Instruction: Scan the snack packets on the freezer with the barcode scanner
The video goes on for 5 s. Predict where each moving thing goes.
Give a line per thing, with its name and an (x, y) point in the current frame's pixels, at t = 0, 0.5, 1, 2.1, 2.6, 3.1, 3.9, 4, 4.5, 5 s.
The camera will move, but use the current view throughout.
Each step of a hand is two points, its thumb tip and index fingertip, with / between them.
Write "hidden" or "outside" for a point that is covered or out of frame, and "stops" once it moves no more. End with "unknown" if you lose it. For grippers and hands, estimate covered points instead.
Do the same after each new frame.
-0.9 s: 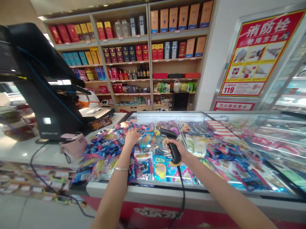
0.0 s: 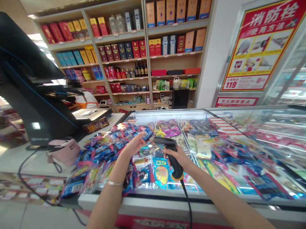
black and yellow barcode scanner: (171, 151) (170, 152) (170, 153) (290, 167) (291, 164) outside (166, 146) (165, 148) (163, 154) (164, 155)
blue and pink snack packet: (147, 134) (148, 137) (149, 139) (230, 146) (225, 143) hidden hidden hidden hidden hidden
blue and pink snack packet: hidden hidden hidden hidden hidden hidden (131, 145) (131, 148) (138, 140) (139, 143)
right hand: (163, 150)/(165, 154) (162, 151)/(166, 156) (162, 152)/(165, 156) (279, 157)/(279, 160) (283, 156)/(280, 160) (296, 155)/(292, 157) (161, 142)/(161, 145) (160, 145)/(159, 147) (159, 150)/(158, 153) (158, 155)/(159, 158)

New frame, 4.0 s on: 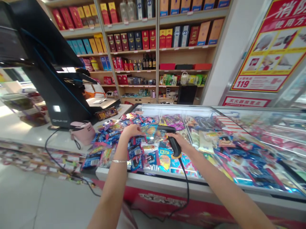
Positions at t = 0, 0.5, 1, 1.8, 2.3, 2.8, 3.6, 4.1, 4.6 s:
black and yellow barcode scanner: (171, 137) (170, 142) (171, 143) (171, 139) (227, 142) (299, 160) (296, 163) (265, 145) (183, 132)
blue and pink snack packet: (139, 135) (146, 129) (146, 131) (146, 128) (179, 131) (220, 136) (225, 143) hidden hidden
left hand: (145, 135)/(140, 134) (149, 130)/(145, 130) (150, 128)/(147, 132) (150, 127)/(148, 130) (186, 131)/(181, 131) (224, 141)/(215, 132) (229, 142)/(224, 135) (180, 125)/(178, 120) (147, 147)/(148, 142)
right hand: (166, 134)/(166, 137) (166, 138)/(164, 141) (166, 142)/(166, 145) (167, 140)/(166, 142) (225, 137)/(219, 141) (302, 155)/(284, 152) (304, 158)/(287, 153) (271, 141)/(253, 137) (181, 127)/(178, 133)

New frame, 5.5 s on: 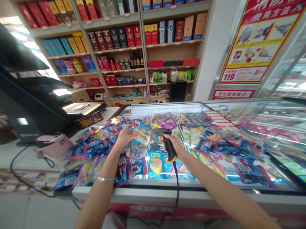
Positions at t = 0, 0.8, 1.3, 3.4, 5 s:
black and yellow barcode scanner: (166, 141) (161, 144) (170, 141) (289, 153) (168, 144)
clear and yellow snack packet: (139, 133) (138, 137) (138, 135) (207, 136) hidden
left hand: (140, 134)/(137, 128) (136, 129)/(136, 128) (137, 128)/(136, 126) (204, 129)/(196, 122) unknown
right hand: (164, 135)/(162, 140) (157, 148)/(162, 151) (166, 138)/(165, 140) (290, 147)/(275, 143) (166, 139)/(164, 147)

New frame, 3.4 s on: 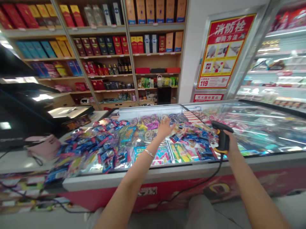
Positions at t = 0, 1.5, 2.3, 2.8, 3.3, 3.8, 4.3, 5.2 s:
black and yellow barcode scanner: (222, 135) (147, 137) (148, 137) (148, 137) (148, 137) (150, 132) (209, 130) (222, 137)
blue and pink snack packet: hidden hidden (127, 129) (128, 128) (128, 129) (128, 126) (168, 126) (183, 133)
right hand: (223, 130)/(216, 129) (146, 133)/(145, 140) (145, 134)/(144, 138) (145, 133)/(143, 137) (145, 133)/(144, 137) (149, 129)/(147, 132) (209, 126)/(203, 128) (222, 133)/(216, 133)

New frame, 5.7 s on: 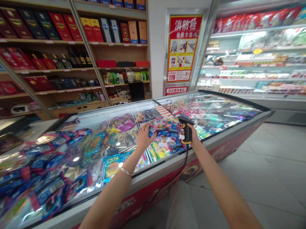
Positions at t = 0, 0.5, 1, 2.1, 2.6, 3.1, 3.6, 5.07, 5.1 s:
black and yellow barcode scanner: (187, 127) (170, 126) (149, 124) (106, 151) (106, 151) (108, 151) (108, 150) (176, 124) (177, 124)
blue and pink snack packet: hidden hidden hidden (44, 153) (49, 152) (85, 147) (86, 145) (152, 130) (152, 130)
left hand: (155, 133)/(152, 123) (151, 129)/(149, 122) (87, 129)/(84, 121) (62, 158)/(59, 153) (59, 159)/(60, 147) (84, 151)/(88, 142) (83, 149)/(87, 140) (154, 131)/(153, 125) (154, 131)/(153, 125)

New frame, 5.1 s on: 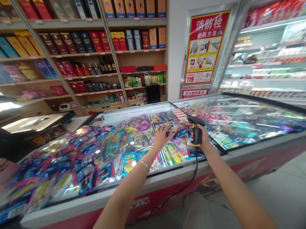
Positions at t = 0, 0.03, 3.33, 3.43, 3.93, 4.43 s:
black and yellow barcode scanner: (197, 128) (197, 128) (131, 147) (131, 147) (143, 136) (194, 133)
right hand: (196, 125)/(191, 125) (196, 124)/(191, 125) (127, 142)/(127, 147) (127, 143)/(127, 147) (141, 130)/(138, 136) (194, 129)/(188, 133)

